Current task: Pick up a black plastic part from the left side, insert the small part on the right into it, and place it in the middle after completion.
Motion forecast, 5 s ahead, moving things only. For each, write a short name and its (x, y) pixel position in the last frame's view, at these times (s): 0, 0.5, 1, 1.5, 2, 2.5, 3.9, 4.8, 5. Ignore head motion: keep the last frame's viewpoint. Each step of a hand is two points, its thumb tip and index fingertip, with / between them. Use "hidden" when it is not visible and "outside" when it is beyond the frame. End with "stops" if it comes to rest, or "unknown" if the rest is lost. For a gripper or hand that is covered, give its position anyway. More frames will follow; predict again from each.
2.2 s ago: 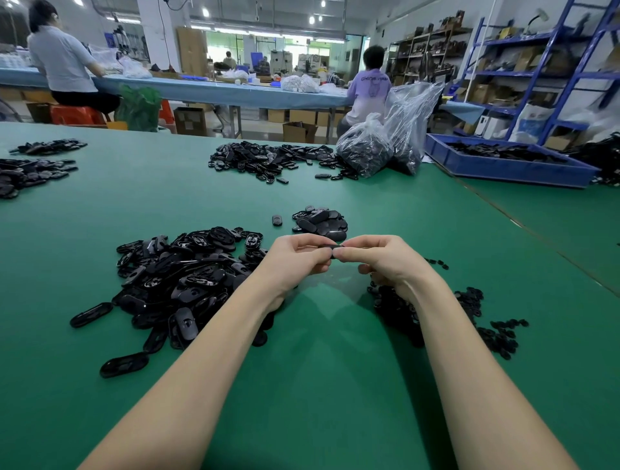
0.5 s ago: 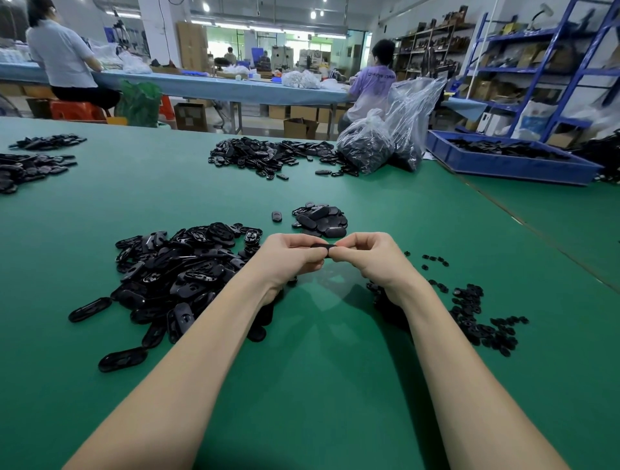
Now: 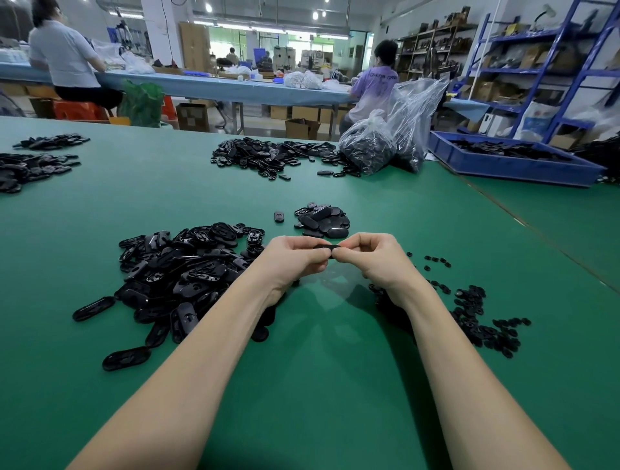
black oval plastic part: (326, 248) (326, 249) (325, 237) (326, 238) (330, 242) (329, 235) (322, 246) hidden hidden
left hand: (329, 256)/(331, 250) (328, 258)/(331, 252) (326, 249)/(326, 233) (327, 249)/(327, 233) (328, 253)/(333, 232) (327, 247)/(332, 232) (323, 253)/(325, 243) (321, 215)/(321, 208) (308, 223)/(314, 224)
right hand: (331, 251)/(340, 253) (330, 254)/(339, 256) (334, 240)/(333, 236) (336, 236)/(338, 235) (336, 239)/(342, 233) (333, 232)/(338, 232) (328, 249)/(335, 248) (348, 244)/(345, 245) (343, 248)/(340, 249)

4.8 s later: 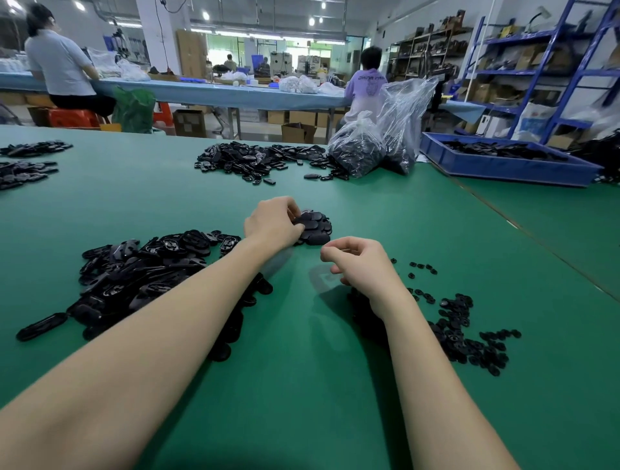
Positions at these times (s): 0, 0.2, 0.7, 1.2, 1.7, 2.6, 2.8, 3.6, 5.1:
black oval plastic part: hidden hidden (262, 286) (258, 278) (276, 273) (307, 264) (307, 264) (307, 260) (303, 262)
left hand: (300, 221)/(300, 214) (283, 229)/(289, 230) (242, 234)/(263, 240) (250, 243)/(271, 250) (266, 237)/(280, 247) (296, 272)/(299, 260) (296, 274)/(299, 260) (301, 274)/(298, 258) (298, 265)/(295, 255)
right hand: (324, 252)/(321, 253) (318, 256)/(315, 257) (259, 286)/(248, 269) (262, 280)/(255, 276) (263, 269)/(261, 271) (342, 297)/(346, 290) (344, 297)/(349, 291) (318, 260)/(317, 257) (304, 264)/(312, 264)

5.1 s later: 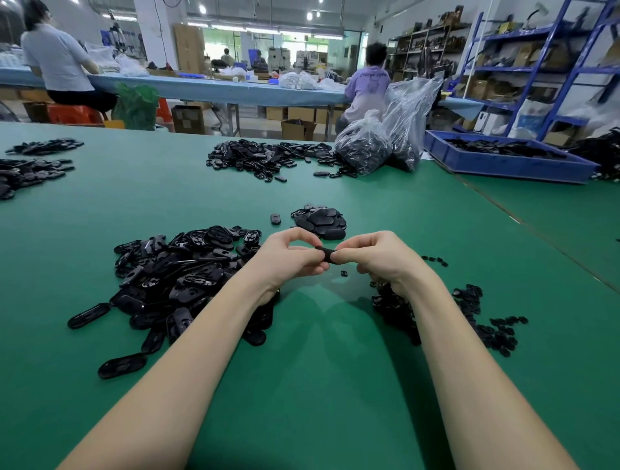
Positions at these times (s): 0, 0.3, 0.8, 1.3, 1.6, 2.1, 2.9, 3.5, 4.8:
black oval plastic part: (326, 255) (322, 253) (320, 254) (310, 245) (324, 215) (323, 211) hidden hidden hidden
black oval plastic part: hidden hidden hidden hidden hidden hidden hidden (273, 255) (340, 257)
left hand: (322, 258)/(319, 249) (323, 261)/(320, 251) (321, 264)/(320, 256) (306, 249)/(308, 240) (329, 216)/(324, 210) (327, 210)/(323, 205) (258, 268)/(244, 246) (261, 248)/(274, 250) (334, 264)/(333, 252)
right hand: (328, 257)/(335, 257) (327, 257)/(335, 258) (325, 258)/(332, 257) (329, 260)/(326, 262) (351, 254)/(349, 261) (329, 265)/(328, 272) (291, 277)/(294, 284) (293, 277)/(284, 268) (370, 259)/(366, 265)

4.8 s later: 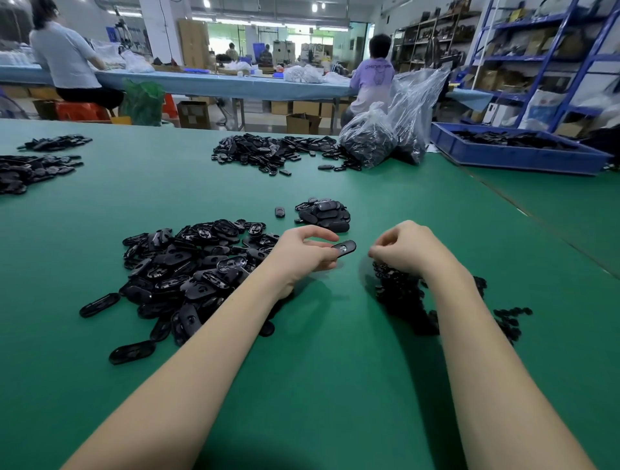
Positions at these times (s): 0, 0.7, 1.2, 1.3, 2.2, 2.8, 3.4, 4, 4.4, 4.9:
black oval plastic part: (343, 248) (336, 244) (339, 247) (339, 247) (335, 241) (330, 242) (334, 244) (335, 240) (334, 233) (328, 206)
left hand: (337, 255)/(337, 244) (328, 257)/(331, 241) (333, 244)/(333, 239) (334, 243)/(335, 238) (330, 236)/(333, 231) (329, 250)/(326, 238) (333, 252)/(331, 241) (330, 247)/(332, 237) (331, 234)/(331, 226) (326, 213)/(324, 203)
right hand: (374, 251)/(370, 256) (359, 244)/(356, 250) (348, 248)/(347, 246) (345, 249)/(347, 247) (335, 236)/(339, 241) (334, 247)/(340, 250) (339, 250)/(345, 251) (342, 240)/(348, 237) (344, 251)/(347, 254) (345, 254)/(347, 258)

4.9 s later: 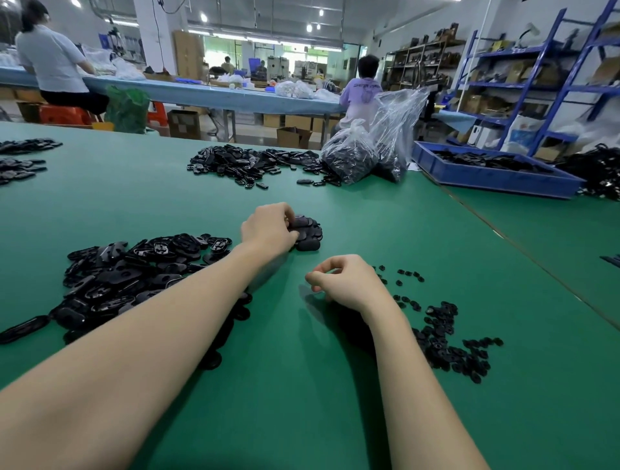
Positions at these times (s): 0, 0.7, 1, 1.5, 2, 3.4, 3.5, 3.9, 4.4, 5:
black oval plastic part: hidden hidden (236, 295) (244, 292) (272, 275) (303, 272) (301, 269) stops
left hand: (296, 230)/(295, 219) (268, 240)/(267, 249) (268, 244)/(269, 250) (271, 252)/(275, 258) (279, 251)/(283, 257) (293, 274)/(295, 265) (292, 271)/(295, 264) (290, 273)/(301, 260) (294, 270)/(303, 257) (295, 271)/(303, 259)
right hand: (311, 275)/(313, 280) (273, 284)/(277, 288) (236, 295)/(247, 293) (246, 291)/(252, 293) (283, 270)/(279, 282) (319, 267)/(320, 273) (317, 264)/(315, 269) (312, 269)/(311, 264) (314, 267)/(315, 267) (305, 267)/(309, 266)

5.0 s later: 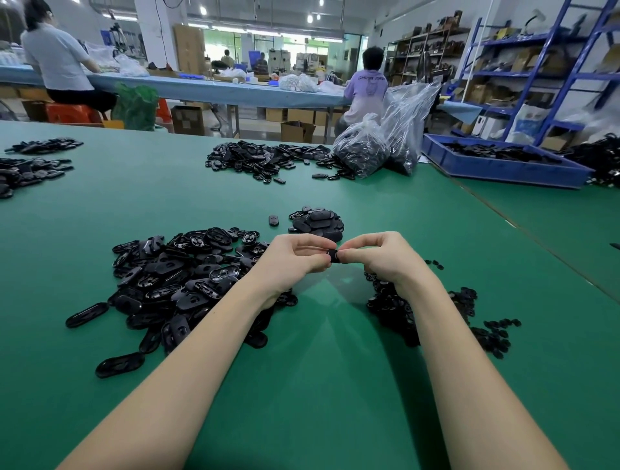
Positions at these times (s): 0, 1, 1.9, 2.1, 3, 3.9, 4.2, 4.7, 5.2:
black oval plastic part: (333, 256) (326, 259) (319, 254) (323, 253) (320, 219) hidden hidden hidden hidden
black oval plastic part: hidden hidden hidden hidden hidden (286, 299) (288, 298) (326, 277) (336, 278)
left hand: (327, 260)/(335, 248) (322, 268)/(328, 258) (320, 259)/(323, 251) (317, 259)/(326, 247) (313, 224)/(314, 222) (322, 245)/(315, 266) (320, 236)/(308, 267) (316, 257)/(329, 260) (326, 274)/(331, 274)
right hand: (335, 256)/(340, 255) (330, 263)/(331, 265) (323, 259)/(333, 261) (332, 251)/(334, 251) (344, 264)/(345, 269) (294, 303)/(301, 291) (292, 300)/(300, 293) (338, 269)/(340, 287) (356, 284)/(356, 287)

